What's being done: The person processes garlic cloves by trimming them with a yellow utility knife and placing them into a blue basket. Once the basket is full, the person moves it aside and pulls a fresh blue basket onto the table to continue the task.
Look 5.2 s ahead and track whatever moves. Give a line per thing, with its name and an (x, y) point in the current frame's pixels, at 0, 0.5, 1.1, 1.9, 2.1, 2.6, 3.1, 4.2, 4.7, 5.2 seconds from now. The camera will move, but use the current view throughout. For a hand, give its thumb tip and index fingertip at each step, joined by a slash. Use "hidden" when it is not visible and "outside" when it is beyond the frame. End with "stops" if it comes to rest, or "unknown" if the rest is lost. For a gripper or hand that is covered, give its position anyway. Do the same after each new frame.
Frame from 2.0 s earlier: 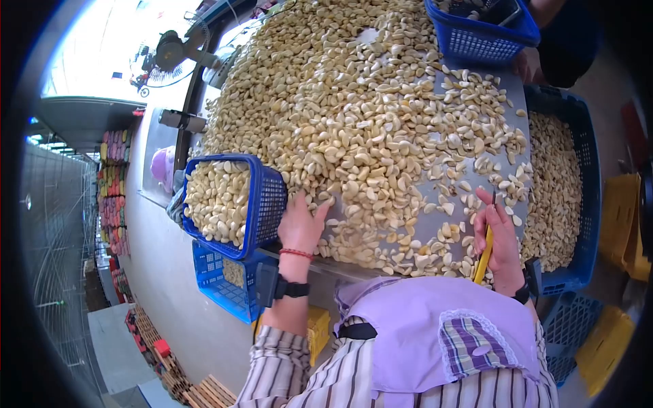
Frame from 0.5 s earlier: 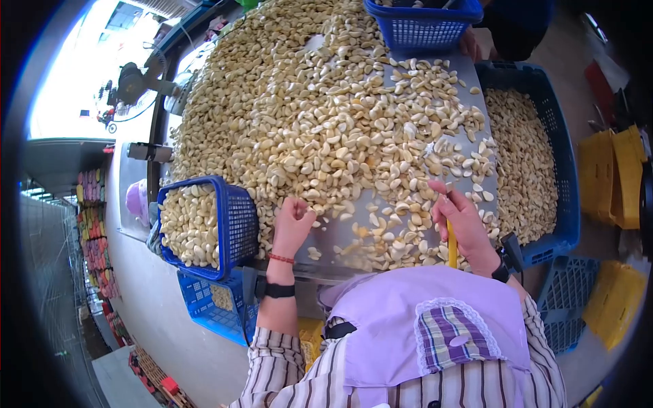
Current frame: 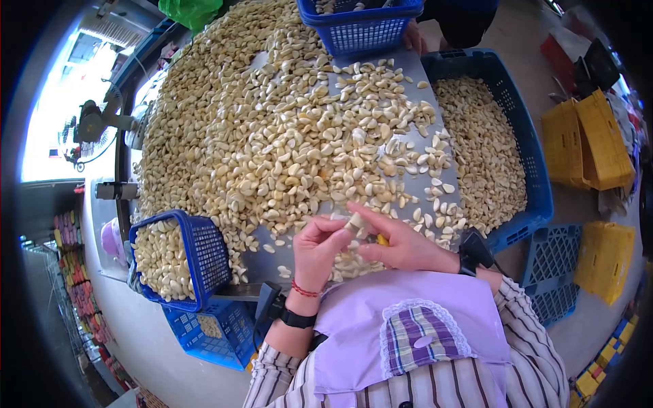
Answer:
yellow utility knife: (377, 238) (405, 236) (380, 244) (399, 235) (377, 232) (399, 240) (415, 218) (386, 194) (390, 192) (405, 196)
pale clove: (355, 221) (314, 226) hidden hidden hidden hidden hidden hidden hidden hidden
pale clove: hidden hidden hidden (287, 216) (325, 216) hidden hidden hidden hidden hidden
left hand: (344, 231)/(342, 225) (295, 219)/(305, 228) (352, 242)/(343, 242) (280, 218)/(286, 214) (317, 224)/(316, 217) (246, 213)/(257, 214) (361, 203)/(374, 184) (377, 231)/(371, 176) (261, 196)/(249, 180) (249, 194)/(257, 204)
right hand: (360, 247)/(351, 199) (385, 212)/(374, 189) (371, 262)/(351, 226) (377, 223)/(368, 197) (365, 242)/(356, 203) (378, 220)/(366, 196) (415, 183)/(395, 169) (383, 196)/(347, 204) (390, 212)/(395, 177) (399, 195)/(402, 166)

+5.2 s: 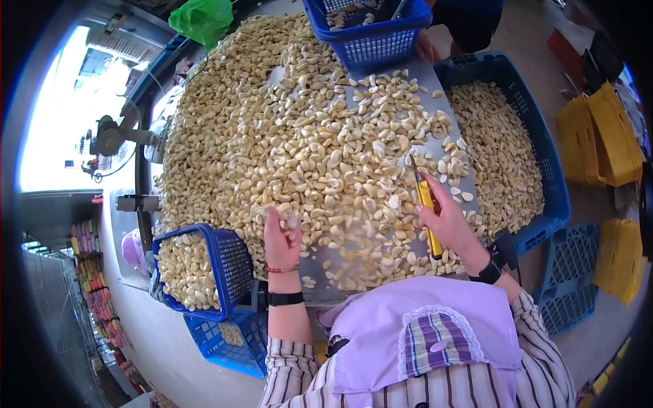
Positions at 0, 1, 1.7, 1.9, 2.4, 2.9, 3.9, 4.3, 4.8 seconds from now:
yellow utility knife: (425, 207) (403, 234) (413, 247) (414, 249) (431, 229) (438, 215) (442, 214) (449, 209) (450, 205)
pale clove: hidden (379, 224) (386, 232) (378, 238) hidden hidden hidden hidden hidden
left hand: (274, 208)/(282, 218) (378, 232)/(368, 225) (385, 237)/(373, 242) (367, 239)/(363, 242) (337, 157)/(327, 151) (360, 165)/(352, 160) (358, 144)/(365, 144) (382, 148)/(376, 141) (400, 158)/(396, 153)
right hand: (419, 206)/(421, 178) (402, 241)/(389, 208) (399, 247)/(382, 222) (403, 237)/(387, 218) (425, 203)/(408, 192) (437, 187)/(421, 177) (436, 188)/(427, 169) (445, 181)/(433, 169) (445, 180)/(437, 167)

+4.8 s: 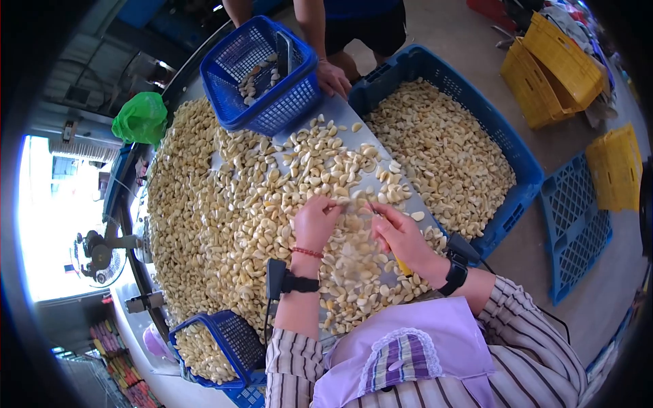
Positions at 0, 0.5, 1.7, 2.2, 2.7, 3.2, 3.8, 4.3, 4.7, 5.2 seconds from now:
yellow utility knife: (391, 241) (365, 241) (359, 294) (415, 237) (372, 275) (402, 257) (369, 289) (383, 283) (373, 271) (361, 277)
pale clove: hidden hidden hidden hidden hidden hidden (348, 284) (288, 300) hidden hidden
left hand: (337, 209)/(332, 206) (341, 239)/(337, 240) (171, 355)/(172, 352) (306, 294)/(297, 291) (341, 291)/(339, 288) (362, 297)/(352, 290) (342, 291)/(336, 288) (284, 309)/(285, 311) (305, 286)/(298, 281) (306, 284)/(300, 281)
right hand: (376, 221)/(368, 208) (357, 250)/(353, 217) (354, 305)/(340, 278) (398, 246)/(382, 229) (362, 283)/(353, 253) (379, 240)/(371, 230) (360, 298)/(342, 273) (361, 274)/(347, 261) (359, 273)/(348, 254) (351, 288)/(340, 265)

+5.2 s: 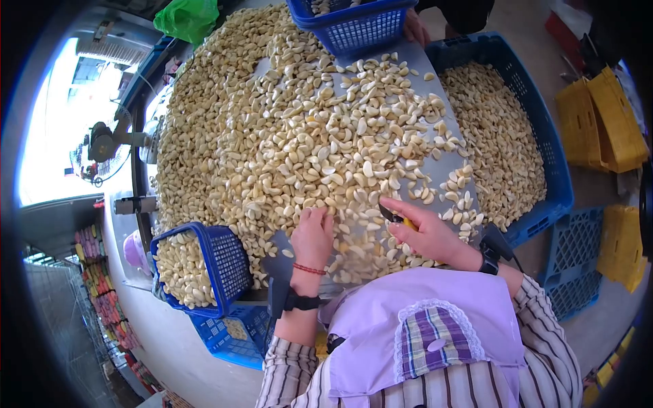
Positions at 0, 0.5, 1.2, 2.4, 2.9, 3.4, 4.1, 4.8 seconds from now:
yellow utility knife: (404, 221) (395, 235) (418, 237) (419, 231) (420, 230) (384, 240) (401, 226) (394, 225)
left hand: (329, 216)/(323, 211) (365, 237)/(364, 233) (316, 231)/(317, 230) (331, 249)/(332, 239) (268, 218)/(267, 215) (324, 224)/(332, 225) (289, 180)/(288, 179) (363, 219)/(358, 216)
right hand: (391, 229)/(383, 202) (384, 246)/(369, 219) (398, 219)/(385, 202) (398, 212)/(391, 196) (401, 207)/(394, 194) (371, 249)/(363, 207) (385, 219)/(375, 196) (380, 237)/(368, 201)

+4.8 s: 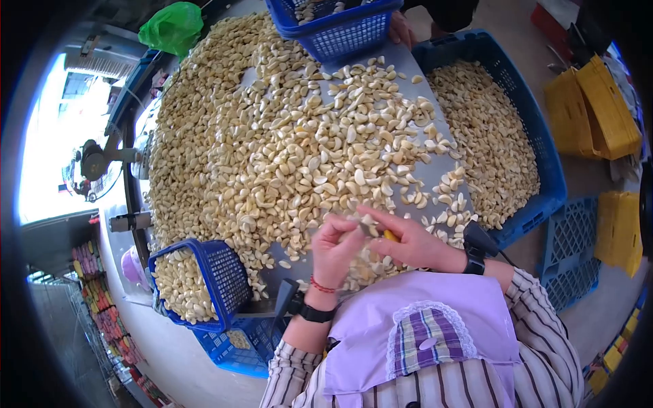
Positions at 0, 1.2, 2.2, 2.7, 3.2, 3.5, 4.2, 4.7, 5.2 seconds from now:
yellow utility knife: (388, 235) (389, 240) (380, 248) (386, 251) (398, 242) (407, 238) (401, 232) (406, 223) (402, 233)
pale clove: hidden (350, 227) (353, 234) (364, 239) hidden hidden hidden hidden hidden
left hand: (357, 230)/(352, 227) (341, 233)/(337, 230) (350, 245)/(343, 242) (358, 251)/(353, 248) (166, 282)/(161, 280) (237, 230)/(222, 226) (326, 179)/(310, 161) (229, 217)/(224, 211) (264, 218)/(257, 208)
right hand: (375, 247)/(361, 212) (379, 252)/(368, 208) (374, 261)/(354, 226) (376, 256)/(353, 227) (383, 225)/(366, 205) (389, 215)/(374, 195) (394, 202)/(373, 196) (402, 190)/(379, 184) (389, 211)/(373, 195)

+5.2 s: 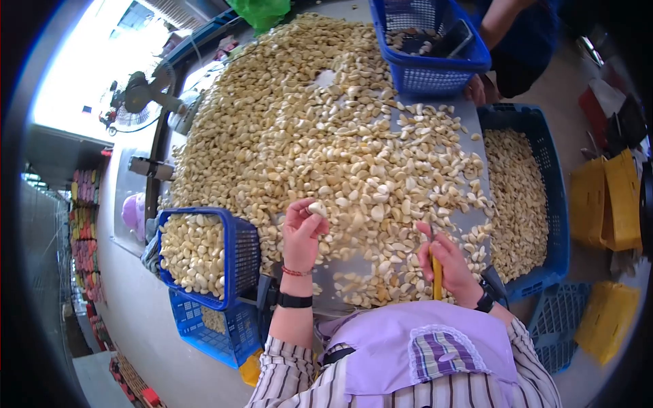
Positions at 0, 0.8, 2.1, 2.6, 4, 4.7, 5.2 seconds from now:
yellow utility knife: (436, 265) (430, 278) (438, 278) (431, 252) (450, 261) (438, 256) (450, 264)
pale clove: (317, 209) (381, 241) hidden hidden hidden hidden hidden
left hand: (317, 215)/(312, 203) (386, 246)/(378, 232) (383, 251)/(380, 239) (357, 220)/(357, 222) (385, 182)/(376, 176) (415, 252)/(409, 244) (384, 213)/(383, 203)
right hand: (432, 243)/(420, 226) (420, 257)/(412, 232) (425, 255)/(414, 232) (424, 255)/(419, 229) (443, 237)/(436, 216) (427, 261)/(420, 232) (443, 238)/(435, 217)

